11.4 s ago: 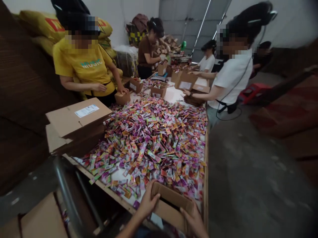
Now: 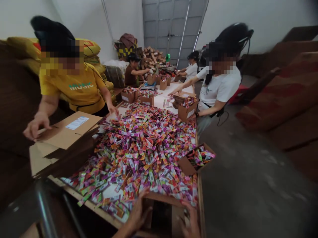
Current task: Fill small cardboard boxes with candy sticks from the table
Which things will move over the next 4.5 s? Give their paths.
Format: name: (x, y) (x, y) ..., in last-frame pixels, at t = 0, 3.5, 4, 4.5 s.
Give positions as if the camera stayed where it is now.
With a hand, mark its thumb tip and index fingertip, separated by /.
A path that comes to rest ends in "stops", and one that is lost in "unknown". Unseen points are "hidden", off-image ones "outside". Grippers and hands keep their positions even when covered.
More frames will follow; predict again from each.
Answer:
small cardboard box: (161, 217) (122, 167) (118, 169) (114, 172)
left hand: (150, 207)/(151, 193) (116, 176)/(118, 169) unknown

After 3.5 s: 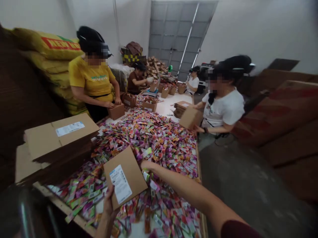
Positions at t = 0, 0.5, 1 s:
small cardboard box: (125, 177) (119, 180) (114, 182)

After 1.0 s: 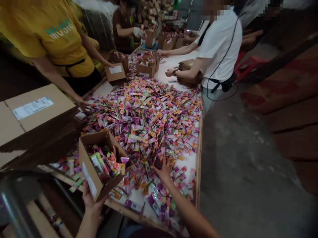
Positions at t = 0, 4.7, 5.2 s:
small cardboard box: (103, 164) (142, 166) (172, 171)
left hand: (88, 180)/(95, 176) (130, 171)/(136, 165) unknown
right hand: (153, 165)/(165, 154) (136, 207)/(134, 175) (194, 173)/(190, 177)

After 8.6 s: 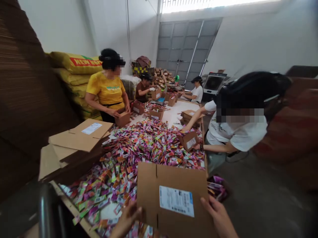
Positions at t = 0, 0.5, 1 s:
small cardboard box: (173, 200) (181, 223) outside
left hand: (141, 202)/(142, 198) (153, 197)/(156, 196) outside/(155, 216)

